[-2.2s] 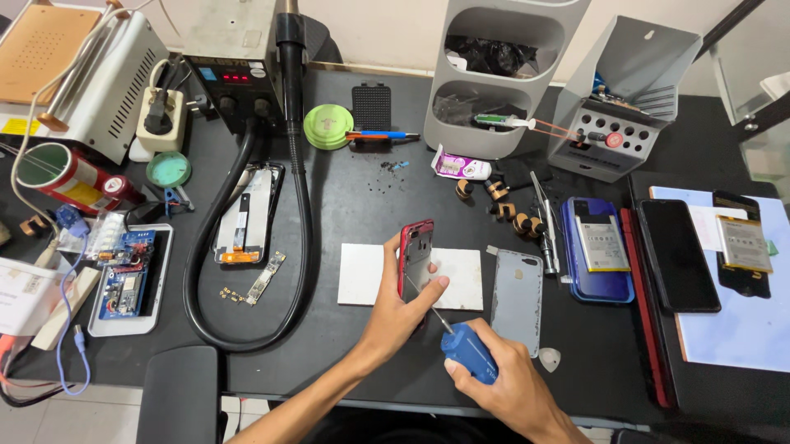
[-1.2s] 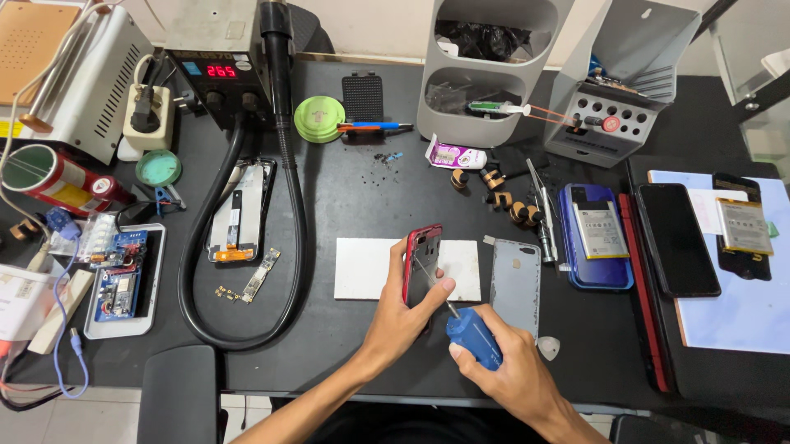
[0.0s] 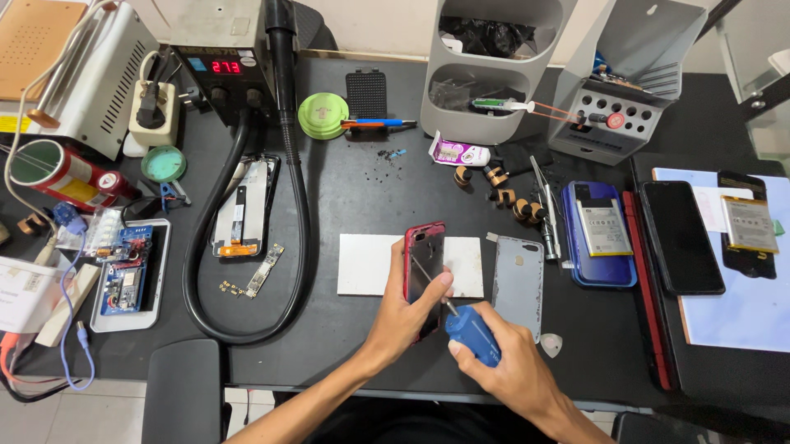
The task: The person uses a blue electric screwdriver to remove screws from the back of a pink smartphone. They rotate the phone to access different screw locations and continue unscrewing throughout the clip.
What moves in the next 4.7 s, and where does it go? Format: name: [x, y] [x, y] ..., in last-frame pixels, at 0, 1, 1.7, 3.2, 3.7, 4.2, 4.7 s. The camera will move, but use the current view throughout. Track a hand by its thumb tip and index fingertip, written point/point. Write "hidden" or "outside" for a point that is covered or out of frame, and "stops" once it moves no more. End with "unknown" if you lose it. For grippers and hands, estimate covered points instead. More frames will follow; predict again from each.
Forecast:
pink smartphone: [425, 270] [436, 278] [430, 270] [405, 270] [414, 260] [409, 263] [409, 263]
blue electric screwdriver: [474, 337] [489, 325] [489, 328] [513, 313] [494, 325] [472, 350] [477, 335]
left hand: [447, 277]/[430, 242] [457, 280]/[451, 250] [454, 279]/[438, 240] [419, 271]/[418, 235] [419, 290]/[412, 232] [405, 272]/[409, 272] [402, 237]/[403, 240]
right hand: [454, 347]/[458, 319] [466, 336]/[469, 306] [464, 336]/[474, 314] [509, 285]/[482, 273] [484, 299]/[459, 292] [450, 342]/[443, 336] [456, 323]/[447, 316]

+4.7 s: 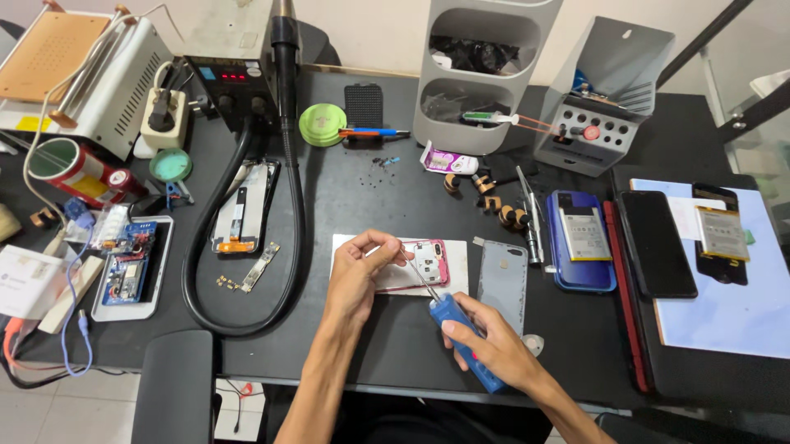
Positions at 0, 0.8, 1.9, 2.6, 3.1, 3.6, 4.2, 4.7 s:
pink smartphone: [401, 268] [401, 268] [398, 268] [406, 261] [420, 257] stops
blue electric screwdriver: [464, 339] [478, 332] [481, 327] [490, 320] [453, 336] [449, 335] [450, 336] [457, 326]
left hand: [395, 242]/[396, 245] [327, 159]/[329, 163] [371, 308]/[353, 244] [392, 275]/[399, 256] [408, 273]/[413, 251] [413, 273]/[414, 249] [416, 278]/[414, 249] [401, 273]/[404, 257]
right hand: [444, 326]/[436, 320] [453, 311]/[451, 314] [472, 301]/[455, 288] [481, 302]/[471, 272] [431, 344]/[441, 327] [427, 344]/[437, 327] [427, 346]/[438, 329] [437, 340]/[447, 315]

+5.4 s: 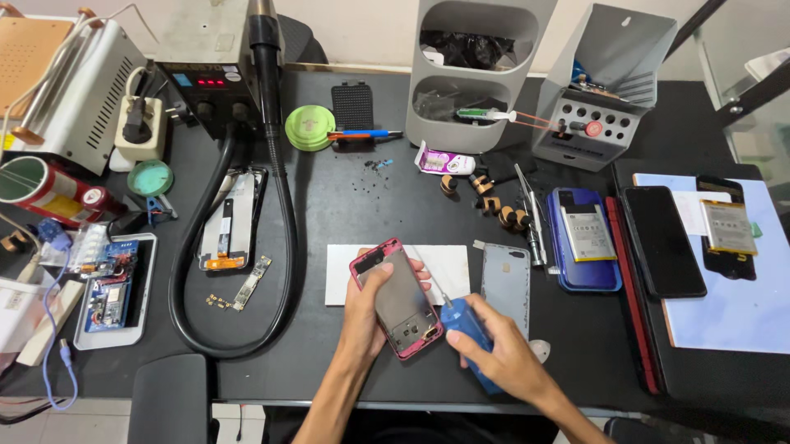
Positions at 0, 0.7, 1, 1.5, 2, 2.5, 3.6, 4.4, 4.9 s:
blue electric screwdriver: [470, 339] [456, 349] [454, 351] [455, 349] stops
left hand: [388, 266]/[401, 257] [423, 280]/[415, 252] [430, 279]/[415, 252] stops
right hand: [449, 335]/[448, 320] [436, 343]/[437, 333] [432, 348]/[435, 334] [434, 346]/[435, 332] [434, 347]/[438, 334] [433, 347]/[438, 334] [430, 352]/[435, 336] stops

